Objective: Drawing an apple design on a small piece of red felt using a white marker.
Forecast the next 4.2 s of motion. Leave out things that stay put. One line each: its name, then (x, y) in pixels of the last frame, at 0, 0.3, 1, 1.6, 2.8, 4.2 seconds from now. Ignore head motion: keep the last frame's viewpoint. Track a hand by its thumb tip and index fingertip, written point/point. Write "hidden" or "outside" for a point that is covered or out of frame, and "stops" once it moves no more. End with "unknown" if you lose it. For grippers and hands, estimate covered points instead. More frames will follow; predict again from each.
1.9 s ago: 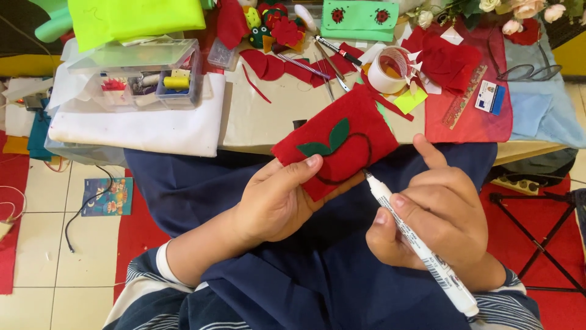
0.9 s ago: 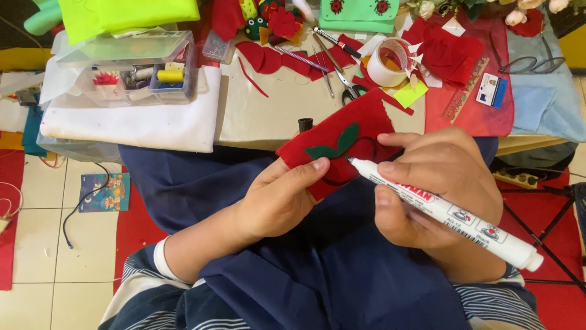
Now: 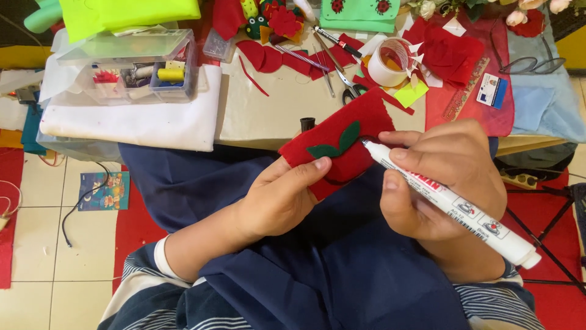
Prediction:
white marker: (451, 203) (456, 200) (465, 200) (464, 213) (432, 219) (423, 212)
left hand: (318, 166)/(341, 148) (317, 162)/(343, 143) (317, 152)/(346, 133) (317, 149)/(345, 133) (320, 156)/(343, 139) (319, 154)/(345, 139)
right hand: (385, 163)/(400, 152) (392, 159)/(408, 149) (397, 163)/(409, 155) (394, 179)/(398, 176) (365, 182)/(376, 172) (359, 175)/(370, 168)

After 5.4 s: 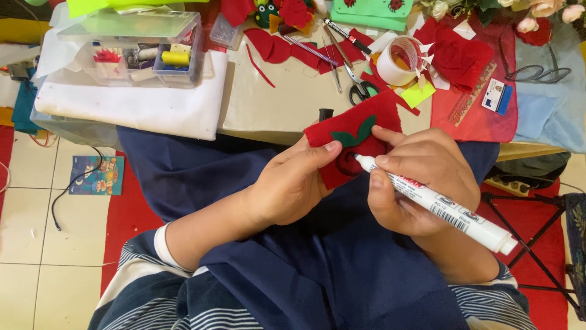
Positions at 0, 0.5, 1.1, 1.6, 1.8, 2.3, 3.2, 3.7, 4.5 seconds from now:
red felt piece with apple design: (353, 137) (353, 136) (347, 138) (341, 140) (345, 134) (351, 123) (325, 95) (322, 103) (322, 103)
white marker: (434, 203) (432, 206) (498, 186) (459, 142) (461, 149) (461, 149) (383, 94) (405, 94) (393, 125)
black marker cap: (326, 115) (326, 113) (318, 109) (311, 104) (303, 99) (287, 107) (231, 79) (290, 96) (334, 152)
left hand: (330, 144)/(354, 134) (329, 143)/(355, 131) (323, 140)/(356, 124) (311, 133)/(346, 123) (307, 127)/(342, 107) (340, 160)/(323, 103) (238, 85)/(246, 91) (299, 107)/(295, 107) (332, 161)/(337, 155)
right hand: (369, 165)/(383, 159) (366, 173)/(377, 166) (479, 176)/(489, 156) (378, 150)/(453, 112) (385, 144)/(460, 118) (385, 143)/(458, 120) (344, 92)/(373, 70) (386, 85)/(388, 80) (351, 139)/(344, 145)

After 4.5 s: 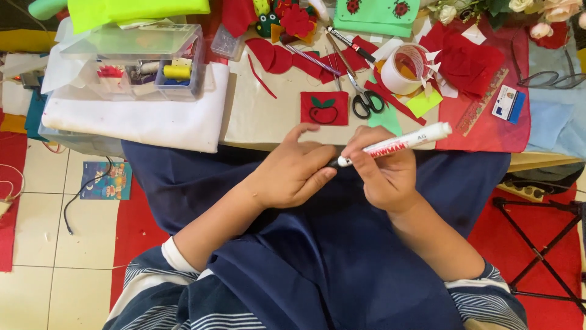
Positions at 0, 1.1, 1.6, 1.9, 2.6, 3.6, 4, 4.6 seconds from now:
red felt piece with apple design: (324, 108) (323, 109) (327, 104) (332, 103) (319, 83) (302, 105) (313, 106) (293, 88)
white marker: (394, 145) (348, 60) (348, 60) (348, 60) (348, 60) (348, 60) (334, 50) (312, 77)
black marker cap: (333, 163) (347, 89) (347, 89) (347, 89) (347, 89) (347, 89) (349, 85) (284, 105)
printed plastic card: (508, 105) (508, 105) (508, 105) (508, 105) (499, 97) (395, 83) (381, 83) (359, 84)
left hand: (331, 169)/(338, 161) (306, 122)/(291, 101) (323, 114)/(297, 86) (317, 101)/(323, 100) (281, 97)/(309, 83) (268, 106)/(281, 89) (298, 110)/(292, 82) (298, 129)/(296, 125)
right hand: (351, 149)/(344, 153) (334, 115)/(348, 89) (342, 107)/(361, 89) (357, 88)/(378, 77) (487, 106)/(509, 111) (416, 84)/(414, 76) (353, 93)/(368, 92) (303, 124)/(303, 117)

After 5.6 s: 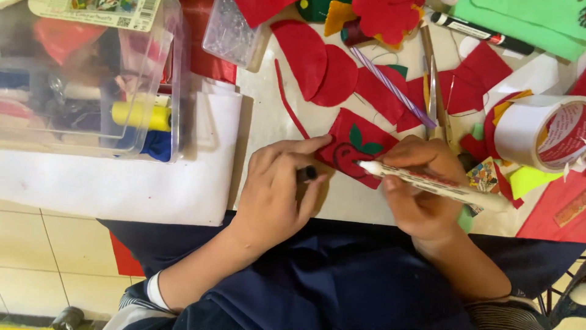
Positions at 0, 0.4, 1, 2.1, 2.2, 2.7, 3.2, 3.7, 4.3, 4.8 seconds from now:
white marker: (432, 185) (405, 174) (394, 175) (396, 177) (393, 176) (394, 172) (395, 173) (393, 181) stops
left hand: (324, 177)/(316, 166) (319, 168)/(324, 154) (313, 171)/(321, 159) stops
right hand: (383, 179)/(392, 161) (364, 167)/(375, 161) (353, 166)/(365, 159) (356, 168)/(367, 160) (355, 166)/(366, 157) (358, 160)/(371, 153) (358, 162)/(372, 155) (353, 172)/(365, 166) stops

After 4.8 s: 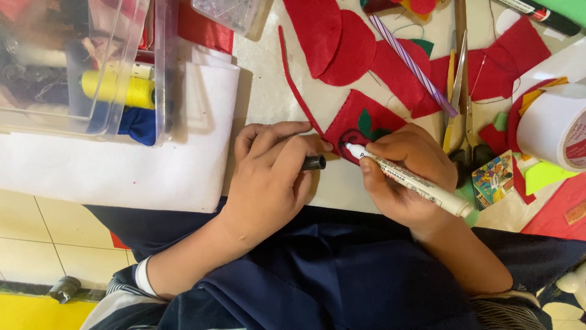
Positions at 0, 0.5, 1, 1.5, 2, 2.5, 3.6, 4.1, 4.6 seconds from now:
red felt piece with apple design: (363, 127) (363, 127) (363, 128) (364, 128) (367, 133) (368, 131) (373, 138) (374, 135) (368, 140)
white marker: (408, 178) (406, 174) (416, 172) (416, 171) (436, 182) (395, 181) (466, 175) (447, 167) (463, 166)
black marker cap: (313, 162) (313, 162) (314, 161) (313, 163) (313, 162) (316, 168) (317, 162) (342, 133) (224, 140)
left hand: (313, 159)/(322, 148) (314, 158)/(320, 147) (315, 158)/(320, 147) (314, 159)/(321, 148) (315, 158)/(323, 147) (317, 162)/(314, 157) (329, 153)/(331, 143) (347, 127)/(338, 126) (303, 144)/(257, 153)
right hand: (362, 156)/(376, 153) (361, 151)/(377, 144) (371, 149)/(385, 140) (373, 146)/(386, 139) (392, 151)/(406, 141) (362, 143)/(368, 153) (390, 148)/(449, 143) (379, 145)/(436, 136) (390, 142)/(449, 138)

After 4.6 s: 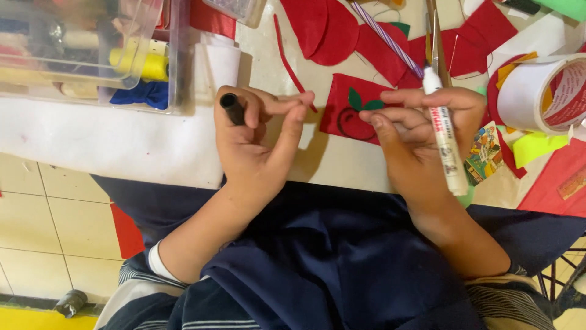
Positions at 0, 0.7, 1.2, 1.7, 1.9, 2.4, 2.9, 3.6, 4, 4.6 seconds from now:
red felt piece with apple design: (358, 109) (368, 122) (364, 102) (369, 104) (359, 96) (362, 89) stops
white marker: (444, 130) (454, 246) (392, 142) (460, 80) (429, 88) (419, 100) (411, 106) (412, 107) (410, 108) (400, 113)
black marker cap: (233, 108) (287, 271) (317, 174) (343, 87) (323, 86) stops
left hand: (301, 114)/(261, 119) (335, 248)/(314, 262) outside (348, 110)/(336, 88) (343, 114)/(323, 84) (336, 116)/(331, 80) (336, 117)/(338, 76) (335, 115)/(333, 80) (334, 113)/(330, 80) (331, 112)/(323, 89)
right hand: (379, 118)/(428, 105) (378, 239)/(439, 219) (366, 135)/(395, 116) (405, 77)/(403, 74) (379, 83)/(380, 80) (372, 93)/(377, 82) (366, 98)/(372, 89) (366, 99)/(373, 88) (367, 98)/(374, 90) (354, 105)/(361, 95)

